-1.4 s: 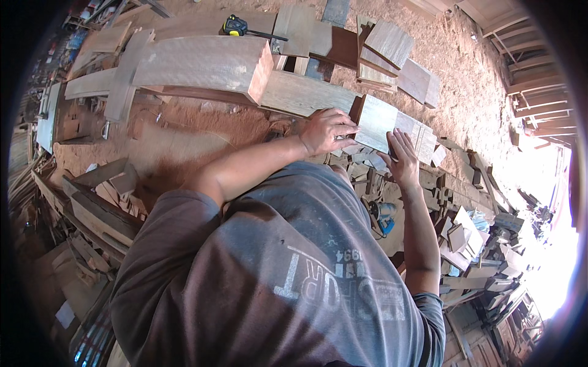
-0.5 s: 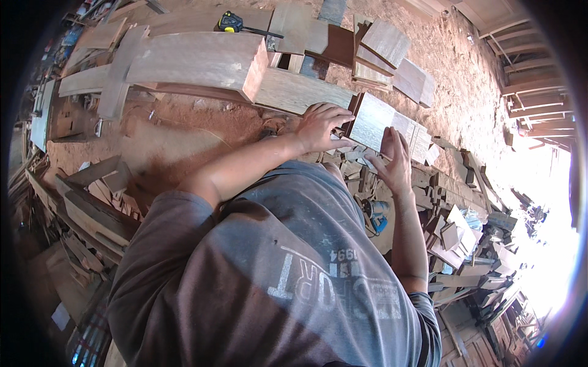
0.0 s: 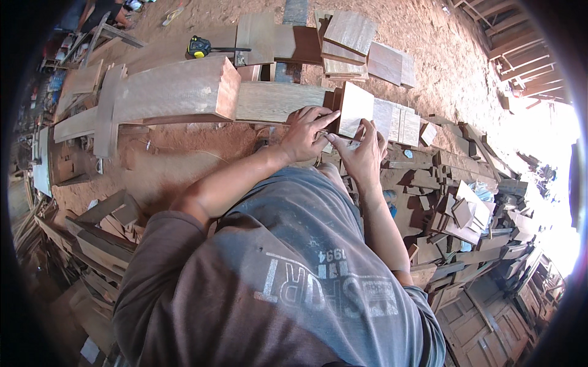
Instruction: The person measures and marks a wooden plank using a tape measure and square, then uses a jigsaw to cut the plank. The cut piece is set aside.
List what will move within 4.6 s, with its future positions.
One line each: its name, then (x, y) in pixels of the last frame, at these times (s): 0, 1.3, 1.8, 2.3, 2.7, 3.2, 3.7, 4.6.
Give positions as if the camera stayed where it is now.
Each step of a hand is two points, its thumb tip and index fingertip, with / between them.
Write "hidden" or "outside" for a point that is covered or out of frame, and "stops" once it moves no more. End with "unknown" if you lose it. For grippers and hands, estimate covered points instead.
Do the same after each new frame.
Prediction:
thin pencil: (331, 135) hidden hidden hidden (345, 138) hidden hidden hidden
right hand: (330, 139)/(364, 123) (352, 139)/(371, 115) (353, 139)/(369, 116) (355, 140)/(369, 116) (354, 140)/(369, 115) (359, 141)/(369, 116) stops

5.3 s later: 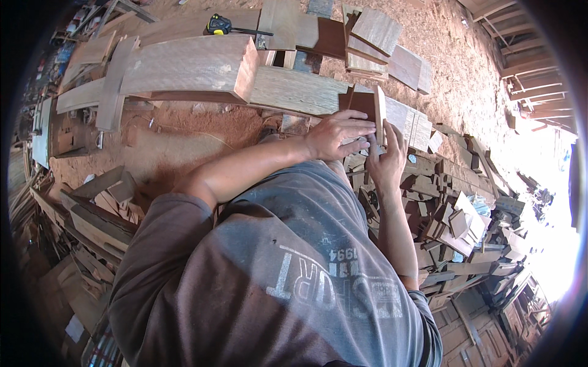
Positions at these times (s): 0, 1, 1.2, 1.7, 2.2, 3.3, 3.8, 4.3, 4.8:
pale square wooden board: (379, 114) (359, 109) (359, 109) (361, 109) (361, 110) (360, 112) (359, 111) (357, 108) (398, 126)
left hand: (366, 147)/(373, 131) (347, 132)/(347, 113) (346, 132)/(345, 114) (345, 130)/(346, 115) (345, 130)/(346, 116) (343, 132)/(348, 111) (345, 133)/(348, 115) (346, 133)/(347, 116) (343, 136)/(343, 110)
right hand: (372, 135)/(388, 121) (370, 140)/(384, 121) (370, 140)/(384, 121) (370, 140)/(384, 122) (370, 141)/(384, 122) (375, 142)/(401, 122) (374, 143)/(399, 120) (369, 140)/(382, 120) (413, 100)/(424, 99)

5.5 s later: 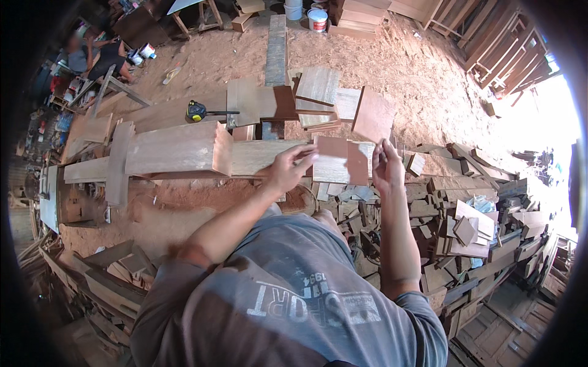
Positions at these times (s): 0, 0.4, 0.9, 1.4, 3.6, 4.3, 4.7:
brownish square wooden board: (374, 115) (356, 137) (337, 148) (320, 150) (335, 157) stops
left hand: (315, 157)/(315, 146) (328, 149)/(327, 128) (306, 153)/(308, 138) (297, 159)/(313, 154) (320, 184)/(316, 155) (321, 186)/(318, 161) (321, 185)/(317, 162)
right hand: (386, 143)/(383, 140) (373, 167)/(370, 157) (358, 161)/(354, 157) (321, 175)/(324, 152) (358, 165)/(360, 151) (356, 170)/(364, 156) (343, 186)/(356, 154)

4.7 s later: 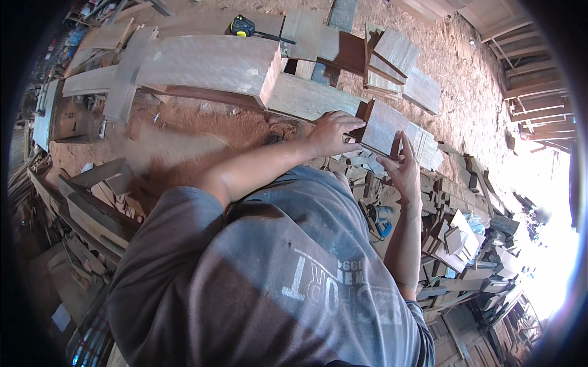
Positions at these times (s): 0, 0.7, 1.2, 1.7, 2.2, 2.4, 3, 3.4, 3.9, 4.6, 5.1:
right hand: (381, 158)/(403, 132) (384, 156)/(400, 135) (385, 157)/(402, 134) (385, 158)/(406, 135) (386, 158)/(407, 137) (385, 159)/(407, 137) (387, 158)/(401, 138) (388, 158)/(401, 138) (404, 156)/(410, 142) (401, 126)/(405, 125) (389, 148)/(405, 131)

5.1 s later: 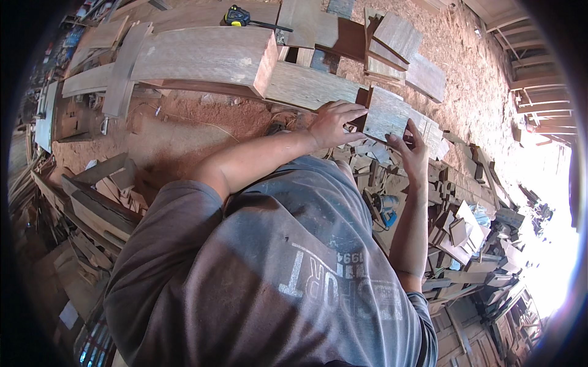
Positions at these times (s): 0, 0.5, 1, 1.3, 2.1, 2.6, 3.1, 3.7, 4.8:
right hand: (393, 136)/(409, 120) (389, 143)/(410, 119) (388, 144)/(411, 119) (388, 143)/(411, 120) (388, 145)/(416, 125) (385, 149)/(413, 146) (385, 151)/(402, 151) (388, 150)/(407, 142) (394, 147)/(404, 139)

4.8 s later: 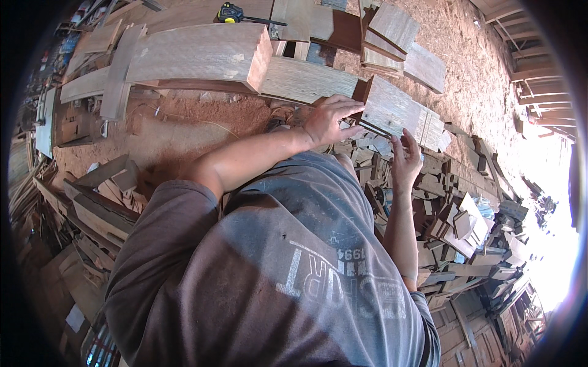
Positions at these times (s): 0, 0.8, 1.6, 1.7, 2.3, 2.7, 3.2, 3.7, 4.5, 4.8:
thin pencil: (376, 129) (377, 133) hidden hidden hidden hidden hidden hidden hidden (384, 180)
left hand: (360, 129)/(363, 107) (360, 127)/(363, 111) (359, 127)/(363, 111) (359, 127)/(363, 109) (358, 127)/(361, 108) (357, 128)/(359, 108) (358, 127)/(359, 107) (358, 127)/(360, 107) (347, 126)/(353, 100) (335, 110)/(345, 92)
right hand: (394, 139)/(405, 131) (394, 141)/(404, 134) (395, 141)/(405, 133) (397, 141)/(407, 133) (389, 146)/(411, 132) (392, 143)/(407, 131) (389, 144)/(405, 130) (386, 142)/(402, 130) (390, 153)/(412, 141) (381, 189)/(387, 187)

